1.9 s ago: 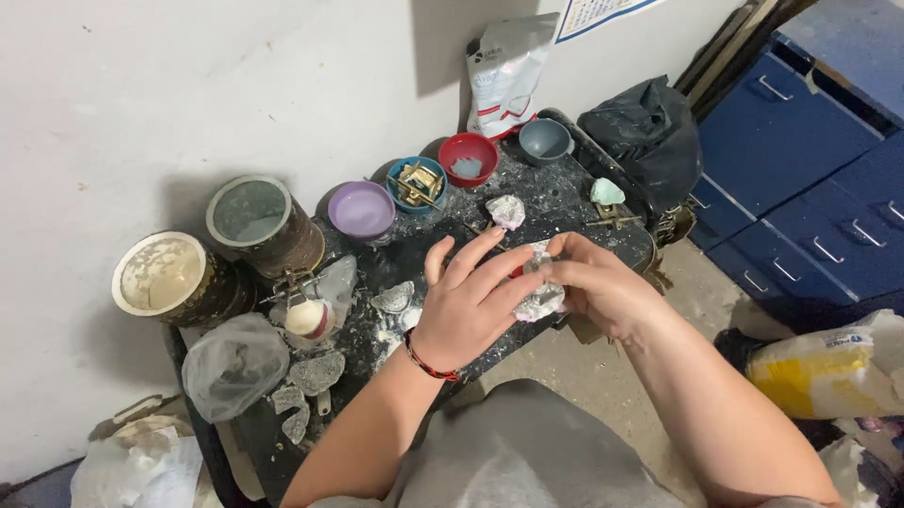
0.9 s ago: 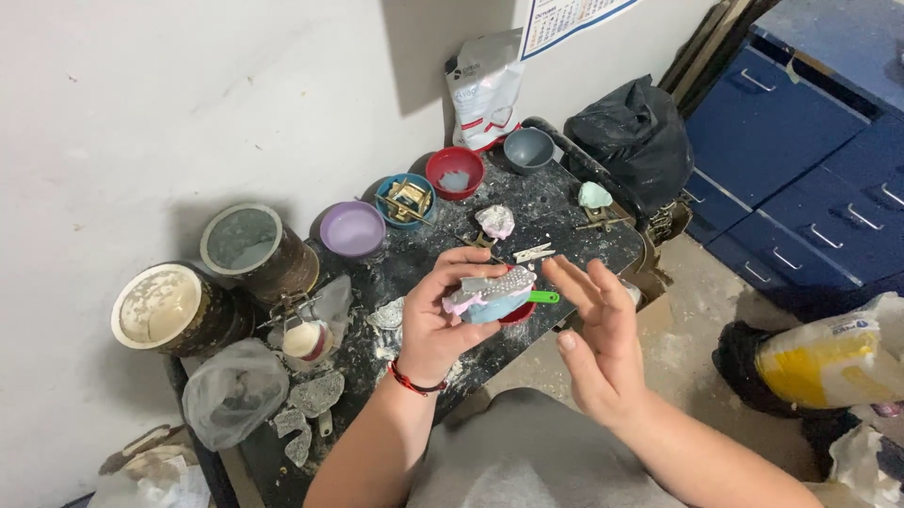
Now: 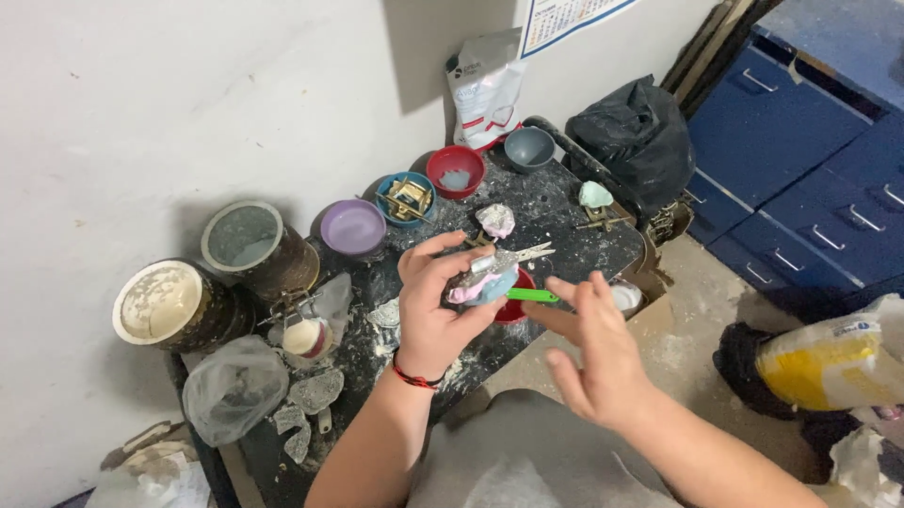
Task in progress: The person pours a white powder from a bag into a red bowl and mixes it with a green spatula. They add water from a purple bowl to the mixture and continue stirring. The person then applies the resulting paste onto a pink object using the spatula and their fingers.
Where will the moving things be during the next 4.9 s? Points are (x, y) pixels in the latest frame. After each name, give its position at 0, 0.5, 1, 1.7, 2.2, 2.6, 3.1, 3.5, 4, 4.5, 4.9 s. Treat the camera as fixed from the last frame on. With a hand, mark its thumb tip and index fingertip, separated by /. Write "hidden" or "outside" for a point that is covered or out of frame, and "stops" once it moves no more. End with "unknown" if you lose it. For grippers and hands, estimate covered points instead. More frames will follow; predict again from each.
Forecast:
metal dental impression tray with pink paste and blue cast: (484, 281) (507, 277) (494, 275) (492, 273) (494, 284) (490, 279) (489, 283) (489, 282) (487, 276) (501, 282) (517, 269)
left hand: (503, 293)/(485, 254) (495, 274)/(505, 262) (506, 268)/(497, 255) (520, 284)/(488, 259) (527, 298)/(494, 279) (513, 290)/(484, 264) (509, 295)/(478, 279) (513, 283)/(489, 266) (508, 271)/(487, 250) (518, 276)/(511, 254) (498, 277)/(526, 236)
right hand: (551, 354)/(582, 288) (479, 392)/(515, 354) (494, 349)/(491, 315) (513, 381)/(511, 325) (508, 373)/(509, 331) (553, 404)/(571, 330) (536, 405)/(556, 314) (564, 386)/(616, 275) (546, 371)/(607, 276) (520, 388)/(582, 303) (524, 392)/(578, 293)

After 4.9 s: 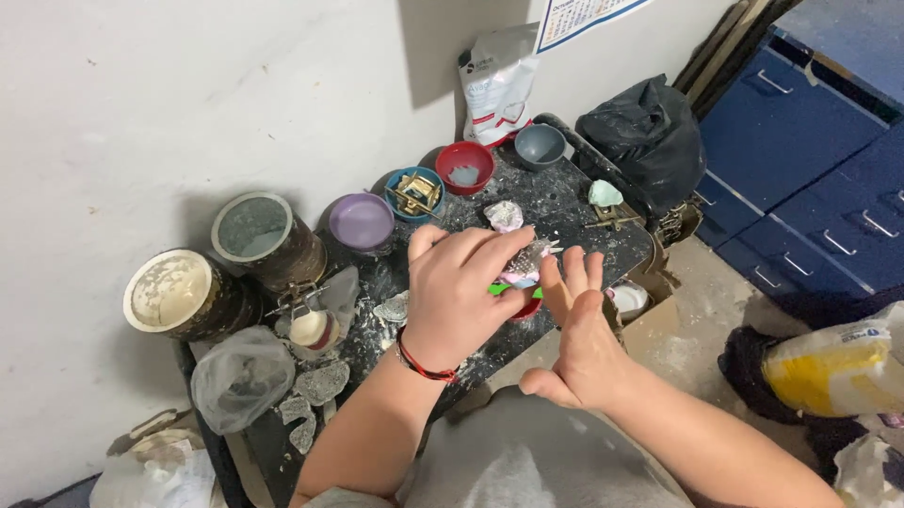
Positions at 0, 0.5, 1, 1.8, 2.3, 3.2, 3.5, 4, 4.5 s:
metal dental impression tray with pink paste and blue cast: (524, 264) (512, 255) (505, 266) (503, 260) (502, 259) (510, 293) (517, 288) (512, 265) (520, 263)
left hand: (505, 272)/(535, 232) (519, 262)/(517, 224) (516, 279)/(515, 246) (512, 281)/(477, 260) (507, 281)/(471, 257) (505, 313)/(473, 277) (514, 309)/(482, 270) (516, 288)/(481, 262) (512, 279)/(496, 266)
right hand: (528, 388)/(585, 289) (621, 362)/(639, 255) (625, 353)/(660, 246) (544, 392)/(596, 298) (567, 391)/(619, 285) (666, 345)/(620, 236) (629, 369)/(652, 249) (558, 365)/(640, 270) (531, 391)/(595, 289)

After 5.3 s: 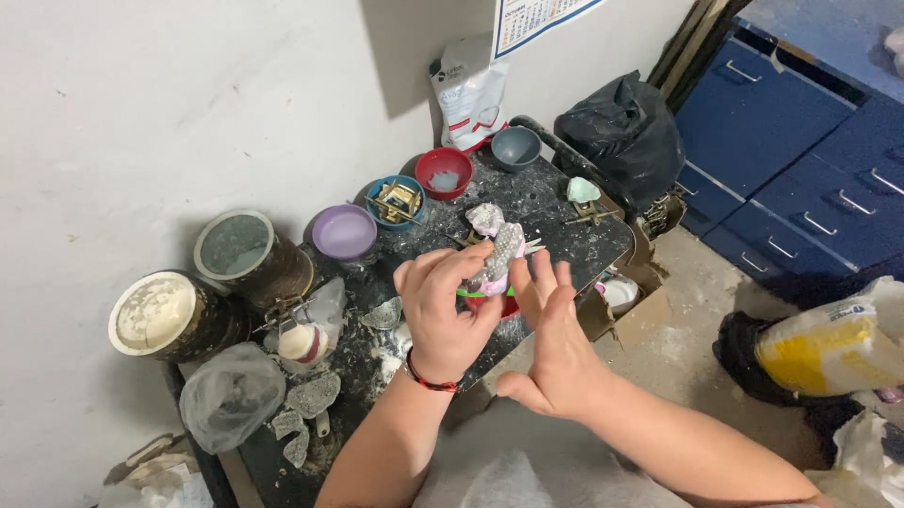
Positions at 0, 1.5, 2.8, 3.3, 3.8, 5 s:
metal dental impression tray with pink paste and blue cast: (496, 262) (500, 263) (502, 260) (506, 291) (483, 294) (495, 282)
left hand: (483, 284)/(478, 263) (481, 274)/(495, 235) (490, 275)/(491, 261) (506, 296)/(507, 287) (496, 311)/(470, 278) (510, 288)/(476, 275)
right hand: (507, 387)/(563, 292) (494, 373)/(487, 327) (556, 284)/(569, 218) (526, 324)/(523, 282) (556, 344)/(596, 277) (505, 389)/(543, 321)

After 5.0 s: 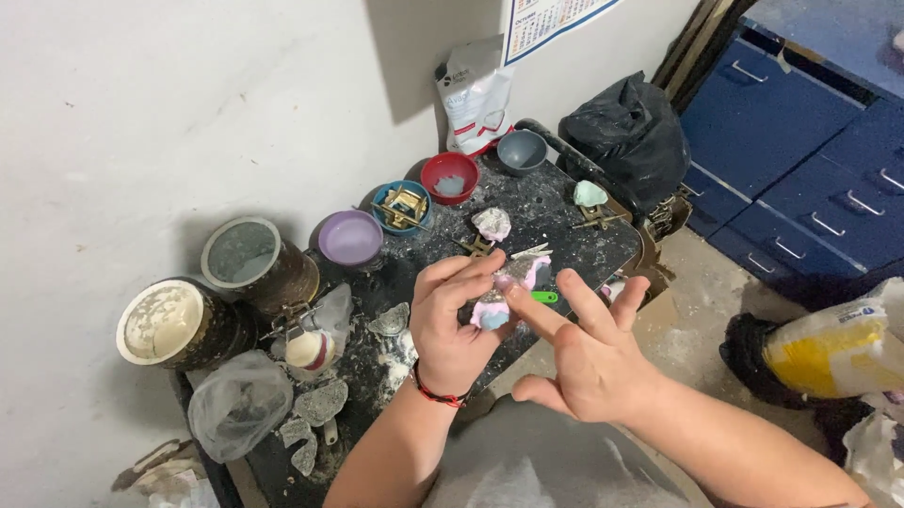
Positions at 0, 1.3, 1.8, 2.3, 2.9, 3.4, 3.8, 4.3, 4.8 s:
metal dental impression tray with pink paste and blue cast: (507, 289) (525, 302) (513, 287) (499, 266) (499, 275) (522, 283) (519, 280) (517, 298) (516, 303)
left hand: (521, 295)/(488, 283) (510, 295)/(507, 300) (510, 288)/(495, 275) (500, 281)/(471, 263) (501, 282)/(482, 257) (522, 296)/(504, 272) (522, 294)/(498, 267) (514, 299)/(504, 292) (521, 305)/(505, 303)
right hand: (518, 400)/(559, 332) (532, 391)/(579, 335) (526, 341)/(561, 281) (582, 326)/(611, 232) (636, 303)/(615, 236) (627, 378)/(670, 242) (551, 374)/(625, 270) (547, 416)/(615, 383) (641, 365)/(676, 252)

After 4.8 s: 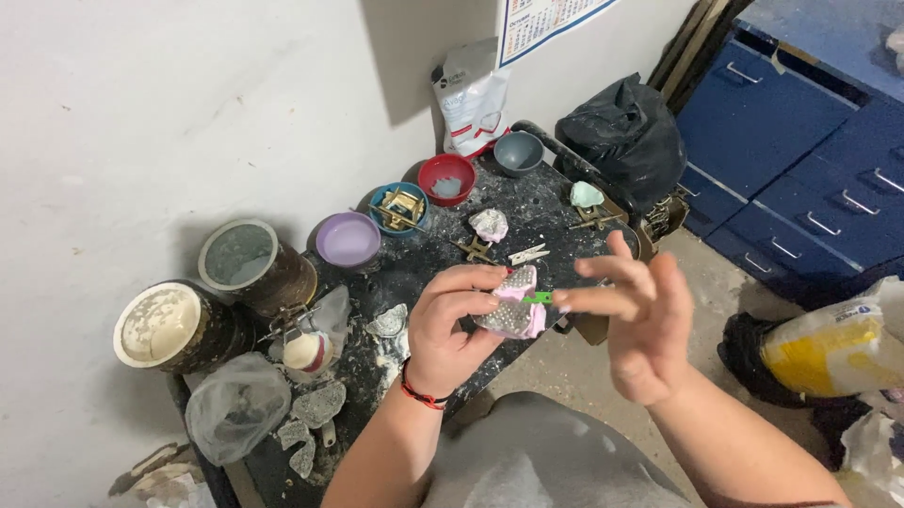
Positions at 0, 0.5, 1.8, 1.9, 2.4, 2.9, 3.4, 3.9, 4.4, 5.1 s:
metal dental impression tray with pink paste and blue cast: (511, 303) (503, 284) (509, 265) (511, 264) (493, 269) (493, 270) (474, 267) (470, 267) (480, 274) (501, 258)
left hand: (516, 305)/(500, 303) (511, 294)/(489, 280) (505, 282)/(473, 253) (505, 281)/(476, 252) (499, 277)/(470, 255) (498, 279)/(467, 265) (480, 283)/(439, 237) (480, 290)/(444, 237) (497, 306)/(451, 252) (508, 276)/(467, 242)
right hand: (634, 363)/(668, 251) (587, 371)/(614, 262) (520, 367)/(581, 272) (505, 370)/(571, 279) (587, 341)/(612, 238) (587, 361)/(592, 258) (619, 324)/(656, 243) (556, 327)/(597, 241) (521, 361)/(590, 264) (529, 376)/(608, 264)

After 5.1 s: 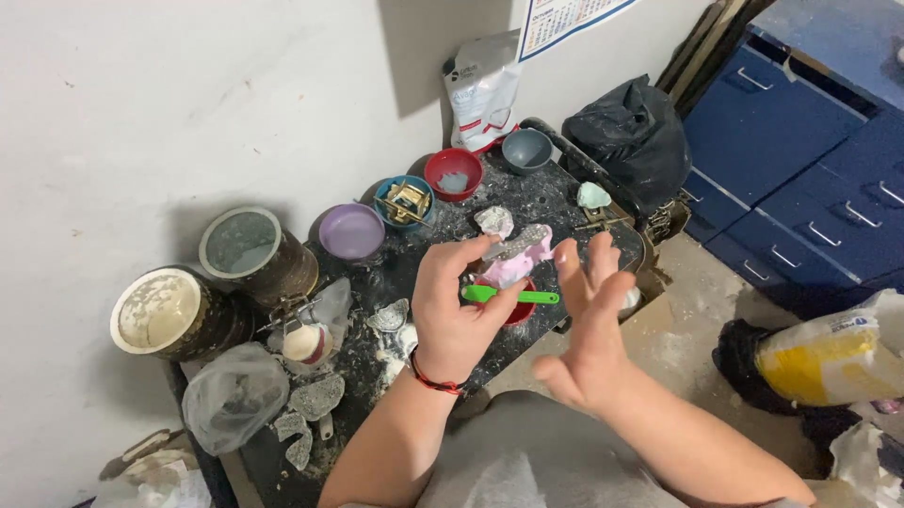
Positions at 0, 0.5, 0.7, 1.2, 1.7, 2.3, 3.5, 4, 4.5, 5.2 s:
metal dental impression tray with pink paste and blue cast: (514, 257) (504, 256) (515, 262) (480, 254) (462, 279) (466, 281) (504, 283) (487, 246) (507, 250) (502, 261)
left hand: (520, 275)/(481, 239) (506, 275)/(461, 243) (513, 281)/(471, 252) (493, 281)/(439, 221) (459, 315)/(451, 259) (474, 307)/(453, 263) (519, 311)/(499, 259) (503, 272)/(466, 232) (512, 263)/(490, 221) (506, 266)/(490, 223)
right hand: (540, 378)/(628, 267) (555, 364)/(636, 273) (524, 393)/(604, 292) (602, 304)/(639, 228) (583, 350)/(568, 253) (591, 372)/(571, 259) (608, 309)/(540, 273) (572, 281)/(527, 252) (651, 326)/(565, 242) (564, 383)/(524, 271)

